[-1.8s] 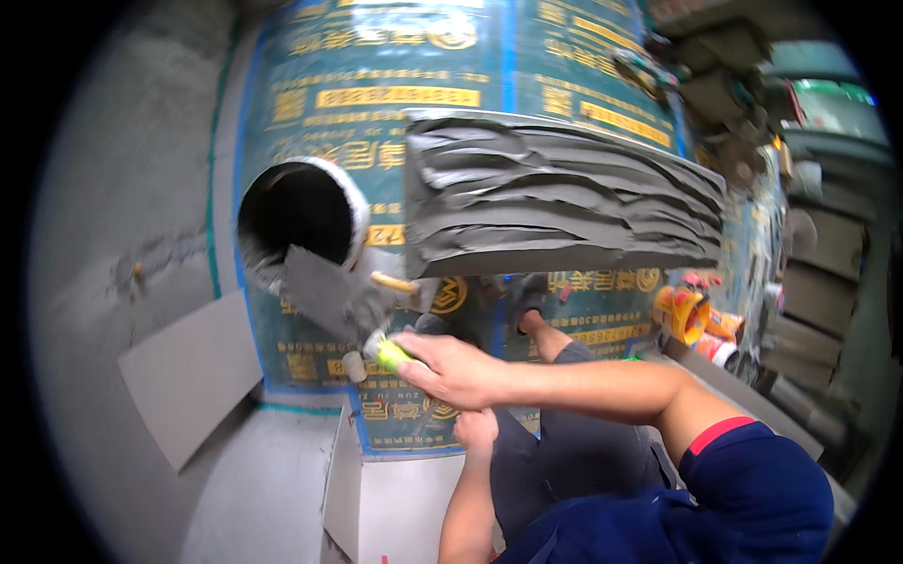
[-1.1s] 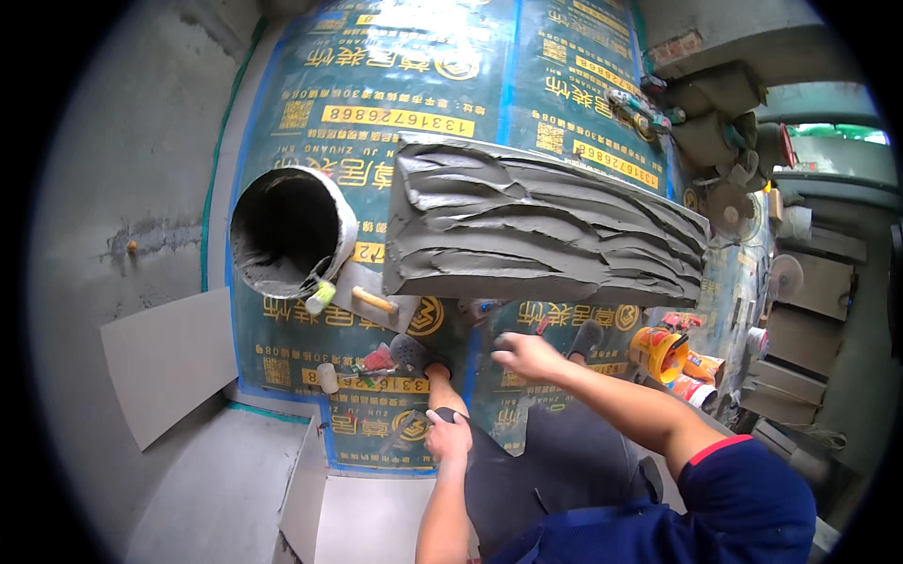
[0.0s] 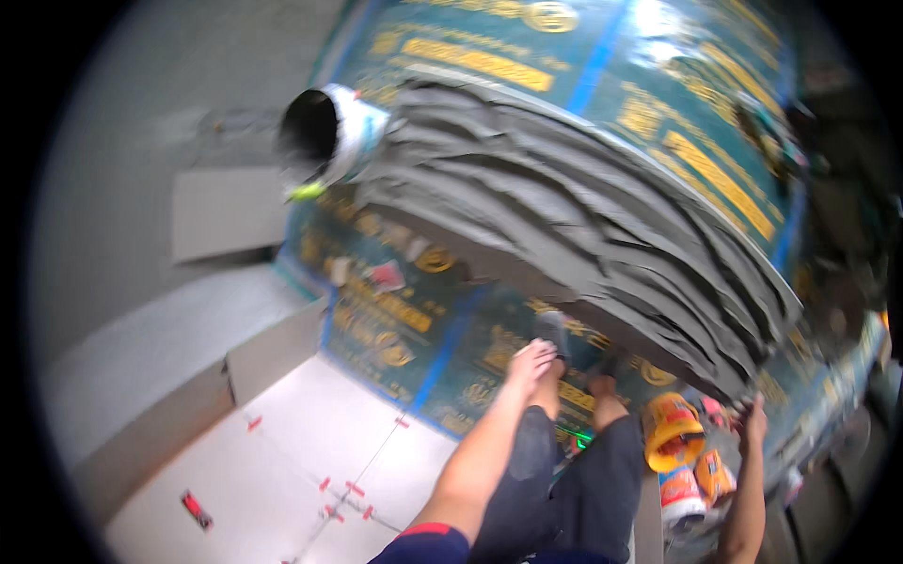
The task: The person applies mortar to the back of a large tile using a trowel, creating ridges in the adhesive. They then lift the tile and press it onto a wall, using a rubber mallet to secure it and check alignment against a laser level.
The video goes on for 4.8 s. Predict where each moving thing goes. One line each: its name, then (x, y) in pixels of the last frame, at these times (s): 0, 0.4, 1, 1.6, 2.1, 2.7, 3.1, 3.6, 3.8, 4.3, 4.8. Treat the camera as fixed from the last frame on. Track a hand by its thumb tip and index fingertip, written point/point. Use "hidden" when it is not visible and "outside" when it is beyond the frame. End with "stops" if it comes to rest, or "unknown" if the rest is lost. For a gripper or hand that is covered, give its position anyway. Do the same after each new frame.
left hand: (538, 341)/(548, 342) (565, 286)/(584, 284) (571, 308)/(589, 303) (481, 360)/(486, 366) (556, 389)/(547, 397) (632, 419)/(622, 417) (615, 404)/(603, 401) (614, 409)/(603, 407) (608, 407)/(597, 407) (619, 415)/(610, 416) (617, 418)/(609, 419)
right hand: (760, 392)/(742, 399) (814, 372)/(797, 379) (794, 383)/(774, 387) (674, 458)/(669, 456) (685, 423)/(688, 422) (676, 434)/(677, 428) (669, 429)/(667, 428) (679, 420)/(677, 419) (678, 420)/(680, 417) (685, 442)/(685, 438) (688, 441)/(684, 439)

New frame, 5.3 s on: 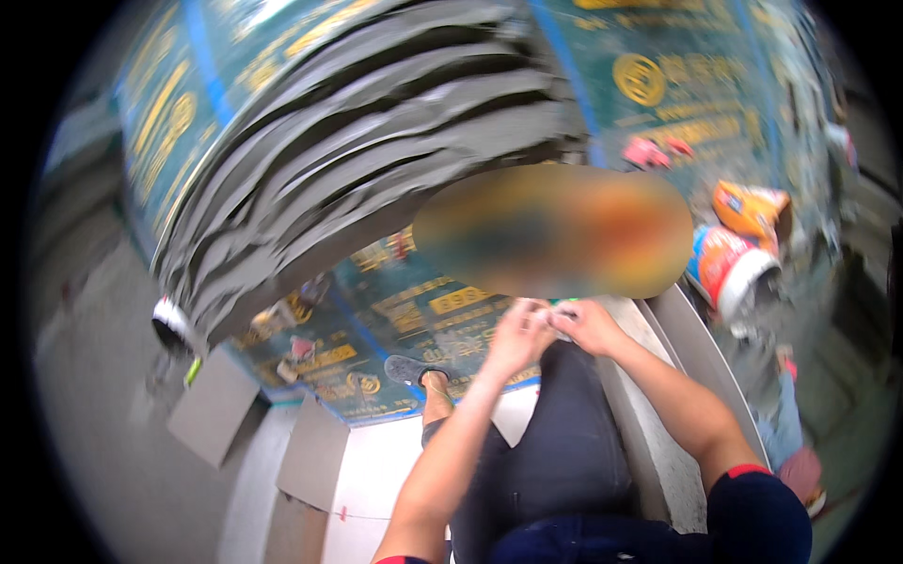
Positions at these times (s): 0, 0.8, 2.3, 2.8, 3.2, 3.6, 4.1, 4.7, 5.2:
clear tile leveling clip: (560, 316) (342, 450) (288, 491) (288, 491) (288, 491) hidden hidden hidden hidden
clear tile leveling clip: (540, 317) hidden hidden (326, 496) (326, 494) hidden hidden hidden hidden
left hand: (546, 315)/(542, 294) (387, 448)/(391, 443) (355, 490)/(357, 487) (328, 499)/(328, 494) (327, 497)/(329, 495) (343, 483)/(349, 471) (380, 418)/(387, 414) (362, 314)/(374, 308) (325, 268)/(335, 242)
right hand: (554, 322)/(552, 320) (344, 442)/(346, 436) (284, 478)/(291, 475) (349, 428)/(354, 427) (339, 426)/(344, 423) (359, 434)/(368, 430) (398, 382)/(408, 381) (607, 202)/(603, 224) (673, 5)/(668, 32)

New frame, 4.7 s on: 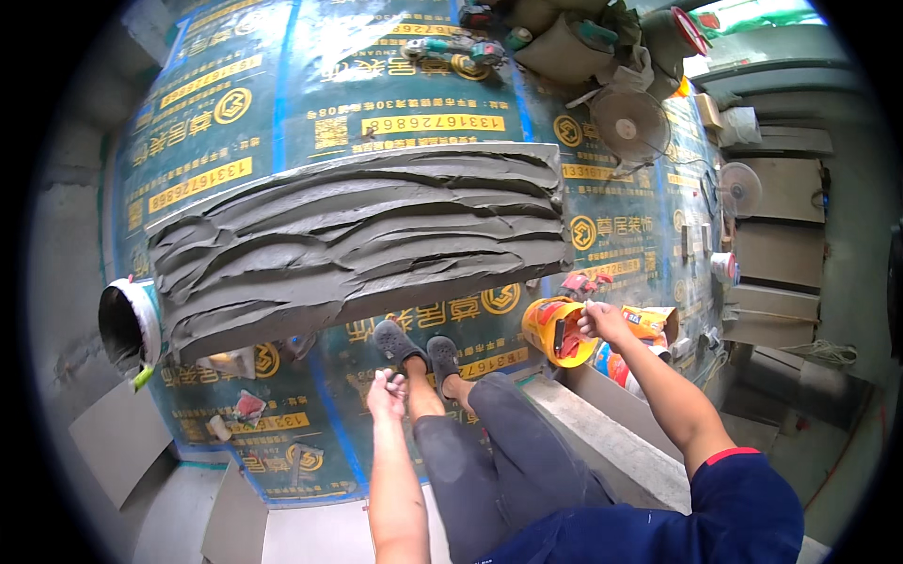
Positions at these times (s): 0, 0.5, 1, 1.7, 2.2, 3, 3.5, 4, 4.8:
large mortar-backed tile: (367, 240) (367, 240) (380, 251) (422, 254) (486, 217) (282, 197) hidden hidden hidden
left hand: (375, 371)/(385, 369) (350, 323)/(366, 305) (335, 341)/(341, 323) (407, 352)/(411, 333) (398, 361)/(413, 329) (271, 492)/(276, 482) (162, 546)/(156, 557) (139, 521)/(125, 535) unknown
right hand: (588, 302)/(582, 315) (627, 196)/(617, 210) (569, 198)/(561, 206) (633, 205)/(628, 224) unknown

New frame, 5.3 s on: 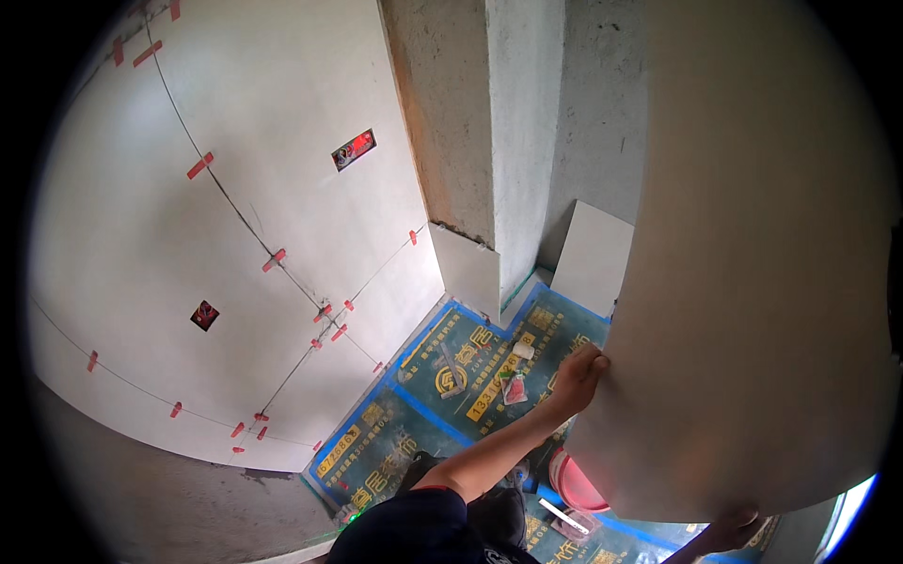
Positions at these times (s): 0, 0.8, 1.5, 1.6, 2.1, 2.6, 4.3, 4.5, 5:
large mortar-backed tile: (748, 282) (547, 195) (446, 92) (433, 83) (411, 57) (415, 59) (431, 68) (431, 70) (446, 75)
left hand: (604, 360)/(601, 363) (442, 317)/(462, 324) (334, 112)/(354, 134) (328, 94)/(346, 117) (326, 57)/(336, 83) (344, 56)/(354, 77) (364, 70)/(377, 87) (363, 69)/(375, 88) (372, 65)/(383, 85)
right hand: (759, 503)/(746, 507) (698, 434)/(715, 417) (626, 179)/(677, 184) (646, 135)/(682, 153) (591, 50)/(624, 60) (556, 47)/(592, 56) (560, 68)/(580, 71) (558, 65)/(573, 69) (561, 78)/(594, 88)

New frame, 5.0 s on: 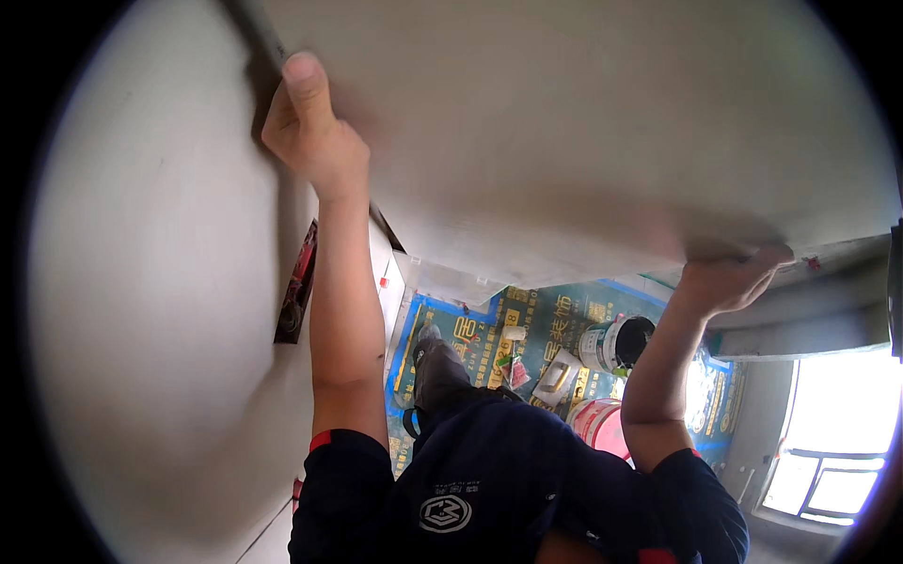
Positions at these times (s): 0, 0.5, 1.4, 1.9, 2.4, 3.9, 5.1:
large mortar-backed tile: (578, 127) (588, 120) (584, 108) (596, 118) (575, 124) (555, 136) (528, 139)
left hand: (284, 62)/(324, 110) (312, 36)/(326, 98) (376, 52)/(342, 93) (407, 118)/(349, 127) (407, 276)/(410, 278) (418, 268)/(421, 264) (402, 275)/(404, 276)
right hand: (781, 252)/(778, 231) (559, 248)/(541, 250) (563, 256)/(541, 261) (575, 251)/(552, 252) (558, 258)/(538, 260) (549, 256)/(543, 251) (513, 266)/(513, 256)

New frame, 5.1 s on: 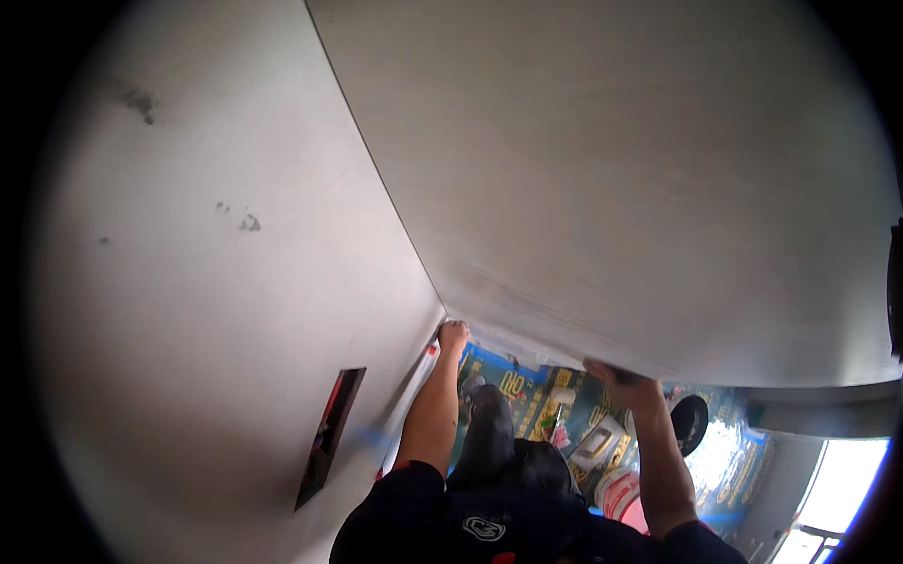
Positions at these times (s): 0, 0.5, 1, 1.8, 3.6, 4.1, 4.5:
large mortar-backed tile: (621, 190) (611, 206) (560, 157) outside (567, 283) stops
left hand: (463, 327)/(465, 327) (489, 253)/(459, 255) (484, 245)/(467, 246) unknown
right hand: (594, 365)/(595, 349) (624, 325)/(599, 320) (637, 324)/(603, 327) (798, 320)/(802, 275) (521, 457)/(524, 461) (568, 421)/(576, 422) (565, 401)/(566, 407)

